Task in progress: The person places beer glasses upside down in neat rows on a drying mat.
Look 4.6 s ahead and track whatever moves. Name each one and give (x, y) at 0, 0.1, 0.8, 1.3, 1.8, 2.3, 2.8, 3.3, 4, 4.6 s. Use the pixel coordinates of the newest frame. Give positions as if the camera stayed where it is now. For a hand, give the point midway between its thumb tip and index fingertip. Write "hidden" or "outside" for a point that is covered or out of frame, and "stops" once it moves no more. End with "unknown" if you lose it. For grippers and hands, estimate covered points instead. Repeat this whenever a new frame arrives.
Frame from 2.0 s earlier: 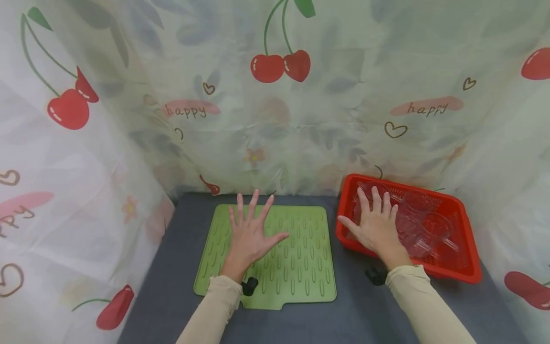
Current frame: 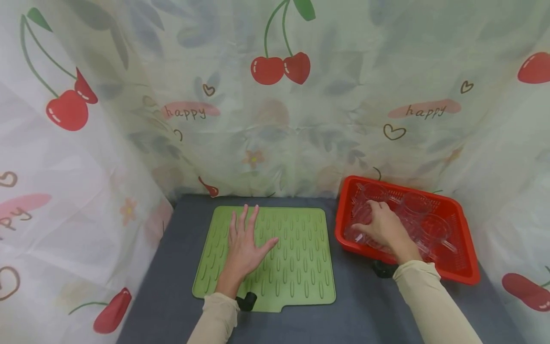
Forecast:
clear glass beer mug: (366, 227) (366, 227) (366, 213) (361, 203) (346, 205) (331, 208) (316, 215) (303, 221) (297, 225) (292, 230)
right hand: (358, 214) (359, 214) (366, 203) (365, 195) (355, 197) (344, 202) (333, 208) (321, 214) (312, 217) (307, 221)

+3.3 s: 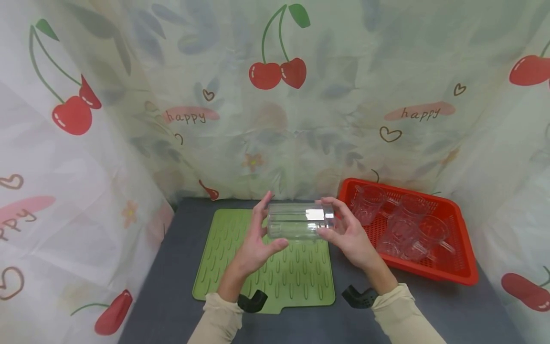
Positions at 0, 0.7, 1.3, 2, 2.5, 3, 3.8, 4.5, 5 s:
clear glass beer mug: (300, 221) (295, 226) (289, 230) (277, 226) (258, 216) (244, 212) (238, 210) stops
left hand: (279, 212) (282, 218) (280, 221) (273, 217) (259, 208) (250, 204) (246, 200) stops
right hand: (318, 214) (310, 218) (305, 222) (320, 223) (326, 223) (334, 221) (339, 223) stops

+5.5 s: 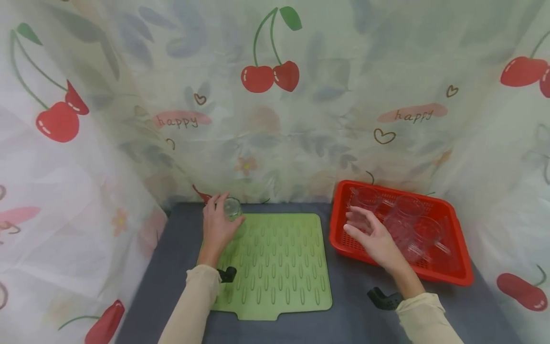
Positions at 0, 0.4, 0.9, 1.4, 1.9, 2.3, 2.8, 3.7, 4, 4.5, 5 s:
left hand: (238, 203) (237, 207) (241, 215) (250, 227) (256, 236) (255, 238) (255, 236) (250, 237) (246, 238) (247, 239) (251, 236)
right hand: (344, 215) (353, 205) (356, 193) (356, 185) (354, 185) (353, 186) (354, 193) (356, 200) (356, 197) (360, 190) (363, 186)

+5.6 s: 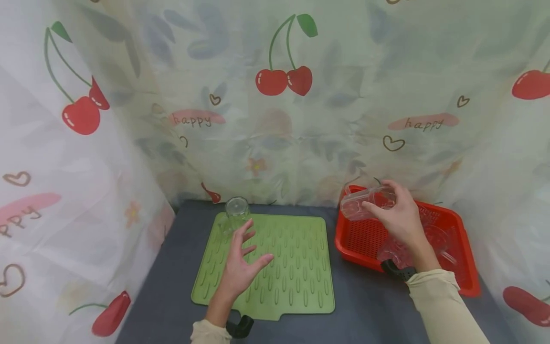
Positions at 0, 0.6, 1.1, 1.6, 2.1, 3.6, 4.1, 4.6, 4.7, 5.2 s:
clear glass beer mug: (367, 204) (350, 210) (333, 216) (326, 218) (317, 221) (288, 239) (289, 241) (286, 241) (285, 241) (280, 236)
left hand: (263, 235) (265, 234) (264, 230) (266, 230) (267, 228) (278, 228) (279, 229) (279, 230) (279, 231) (276, 227)
right hand: (369, 190) (354, 197) (343, 202) (339, 206) (333, 212) (303, 229) (302, 232) (302, 231) (302, 231) (312, 229)

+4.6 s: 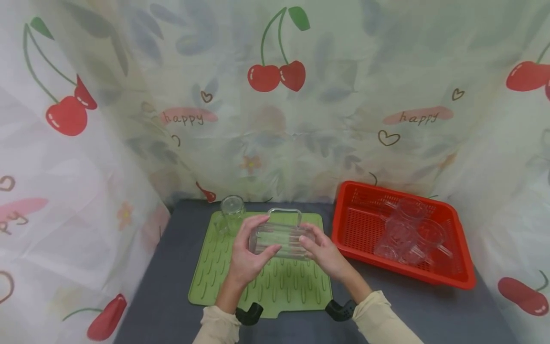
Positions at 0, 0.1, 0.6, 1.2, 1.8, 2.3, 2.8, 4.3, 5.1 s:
clear glass beer mug: (282, 240) (281, 240) (275, 235) (271, 218) (276, 206) (274, 213) (273, 215) (269, 218) (269, 218)
left hand: (274, 229) (274, 229) (271, 225) (276, 208) (286, 203) (285, 208) (283, 207) (280, 206) (276, 223)
right hand: (298, 229) (298, 229) (308, 227) (326, 226) (336, 226) (339, 226) (338, 228) (368, 209) (387, 210)

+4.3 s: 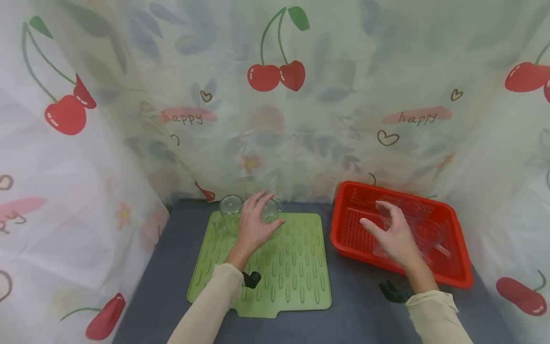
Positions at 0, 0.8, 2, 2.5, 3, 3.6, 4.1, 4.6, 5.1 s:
clear glass beer mug: (388, 242) (388, 242) (390, 240) (390, 242) (386, 237) (382, 226) (375, 220) (368, 216) (353, 215)
left hand: (279, 206) (275, 223) (273, 238) (273, 240) (272, 239) (269, 238) (268, 238) (267, 237) (268, 233)
right hand: (367, 209) (386, 210) (385, 227) (385, 231) (384, 225) (381, 215) (381, 208) (381, 203) (366, 205)

